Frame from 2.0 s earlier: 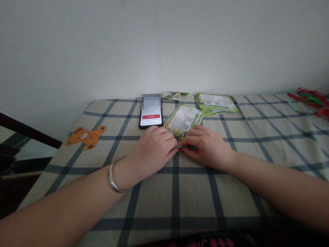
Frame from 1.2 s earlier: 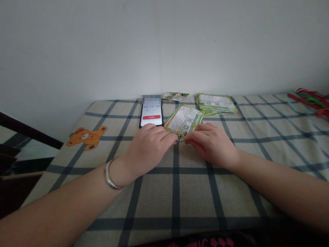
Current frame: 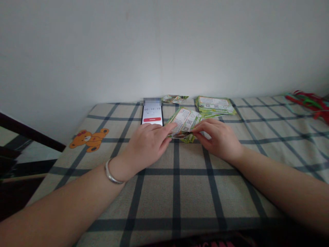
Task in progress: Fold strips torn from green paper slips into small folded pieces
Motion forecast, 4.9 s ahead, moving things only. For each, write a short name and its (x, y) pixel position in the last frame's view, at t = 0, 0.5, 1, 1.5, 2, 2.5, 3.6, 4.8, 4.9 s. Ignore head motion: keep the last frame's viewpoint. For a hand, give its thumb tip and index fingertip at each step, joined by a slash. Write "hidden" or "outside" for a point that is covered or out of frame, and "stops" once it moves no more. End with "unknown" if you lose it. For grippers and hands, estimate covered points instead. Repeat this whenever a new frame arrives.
small folded green paper piece: (183, 134) (196, 113) (193, 104) (185, 99) stops
green printed paper slip: (186, 123) (187, 126) (189, 125) (188, 129) (188, 131) (188, 134) (187, 136) (184, 138) (184, 141)
left hand: (167, 138)/(174, 126) (171, 143)/(176, 134) (175, 148)/(180, 135) (174, 146)/(178, 141) (174, 146)/(180, 138) (174, 146)/(179, 140) (172, 146)/(177, 141) (177, 146)/(175, 143) (175, 144)/(175, 139)
right hand: (196, 134)/(194, 133) (210, 115)/(209, 116) (203, 105)/(204, 107) (196, 101)/(195, 103) (186, 106)/(187, 106) (185, 106)/(187, 105) (203, 155)/(188, 139) unknown

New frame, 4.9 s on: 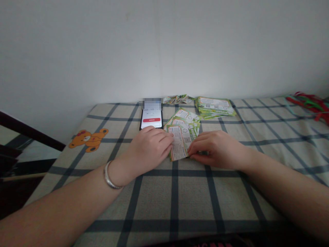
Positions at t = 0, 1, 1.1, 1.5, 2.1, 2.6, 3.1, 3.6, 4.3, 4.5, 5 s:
green printed paper slip: (181, 143) (181, 162) (181, 163) (183, 158) (182, 154) (182, 152) (181, 152) (182, 153) (182, 155) (183, 155) (179, 148)
left hand: (172, 145)/(173, 141) (171, 147)/(172, 146) (171, 147)/(172, 146) (165, 140)/(169, 139) (169, 144)/(168, 144) (171, 150)/(166, 142) (170, 151)/(162, 143) (170, 150)/(163, 143) (171, 148)/(168, 145) (171, 147)/(169, 144) (168, 140)/(170, 138)
right hand: (193, 157)/(191, 159) (194, 170)/(191, 171) (192, 167)/(190, 168) (190, 157)/(193, 160) (187, 148)/(191, 148) (184, 144)/(190, 142) (184, 142)/(189, 141) (182, 144)/(187, 140) (180, 148)/(188, 143) (181, 148)/(189, 145) (186, 146)/(186, 136)

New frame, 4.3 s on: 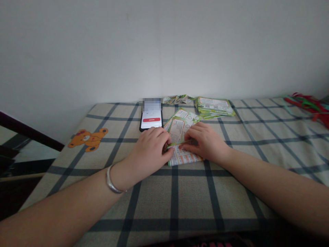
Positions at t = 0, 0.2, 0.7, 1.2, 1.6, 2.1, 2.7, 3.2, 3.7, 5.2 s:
green printed paper slip: (182, 154) (183, 154) (180, 147) (181, 145) (182, 142) (182, 142) (180, 140) (180, 140) (181, 140) (178, 144)
left hand: (171, 147)/(168, 145) (172, 146)/(169, 143) (169, 139)/(171, 137) (171, 136)/(170, 134) (171, 137)/(170, 131) (171, 137)/(170, 131) (168, 134)/(170, 129) (167, 133)/(171, 129) (166, 132)/(170, 128) (167, 137)/(169, 138)
right hand: (180, 147)/(188, 143) (181, 148)/(189, 145) (186, 145)/(186, 135) (189, 137)/(190, 133) (190, 135)/(193, 130) (190, 134)/(195, 130) (189, 134)/(192, 128) (189, 135)/(190, 127) (188, 134)/(190, 129) (186, 138)/(187, 136)

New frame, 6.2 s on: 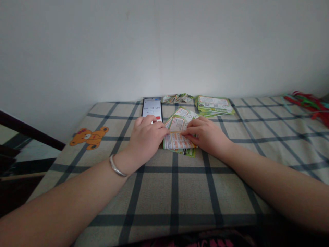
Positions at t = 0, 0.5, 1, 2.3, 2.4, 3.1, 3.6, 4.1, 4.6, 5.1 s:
left hand: (167, 134)/(168, 134) (169, 139)/(168, 137) (170, 143)/(167, 137) (178, 148)/(168, 135) (178, 147)/(168, 135) (173, 149)/(168, 135) (166, 149)/(167, 136) (169, 149)/(170, 151) (173, 148)/(176, 149) (173, 148)/(175, 147)
right hand: (186, 136)/(182, 136) (185, 138)/(183, 136) (183, 144)/(182, 136) (178, 147)/(184, 135) (178, 147)/(184, 135) (182, 148)/(182, 134) (185, 147)/(181, 135) (185, 147)/(182, 141) (188, 148)/(180, 147) (187, 147)/(180, 148)

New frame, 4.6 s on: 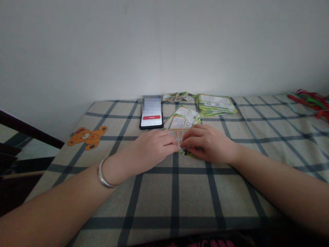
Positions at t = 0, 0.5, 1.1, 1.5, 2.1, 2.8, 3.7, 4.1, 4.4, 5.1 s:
left hand: (174, 150)/(177, 151) (173, 150)/(176, 148) (172, 149)/(176, 148) (170, 150)/(175, 149) (165, 147)/(170, 150) (164, 144)/(171, 151) (160, 146)/(160, 153) (167, 147)/(169, 145) stops
right hand: (190, 150)/(181, 148) (188, 149)/(181, 150) (192, 150)/(181, 150) (194, 151)/(184, 151) (198, 150)/(193, 153) (205, 147)/(199, 154) (207, 145)/(201, 150) (199, 149)/(191, 146) (199, 147)/(193, 145) (196, 143)/(192, 142)

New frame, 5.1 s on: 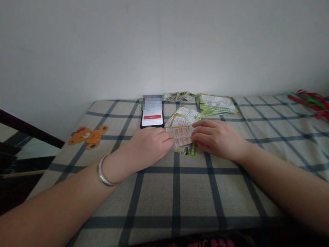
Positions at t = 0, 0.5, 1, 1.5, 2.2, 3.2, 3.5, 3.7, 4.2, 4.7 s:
green printed paper slip: (181, 137) (182, 138) (183, 140) (187, 138) (188, 142) (184, 144) (184, 144) (183, 144) stops
left hand: (170, 146)/(171, 145) (173, 148)/(178, 148) (173, 151)/(177, 151) (174, 151)/(184, 147) (175, 152)/(184, 150) (173, 151)/(181, 143) (172, 150)/(179, 143) (172, 149)/(179, 145) (172, 146)/(178, 141) (177, 150)/(180, 136)
right hand: (198, 142)/(193, 142) (196, 145)/(194, 145) (200, 148)/(196, 149) (201, 147)/(199, 147) (201, 154)/(194, 155) (195, 144)/(193, 141) (193, 146)/(187, 142) (192, 144)/(185, 140) (189, 143)/(183, 141) (189, 143)/(183, 139)

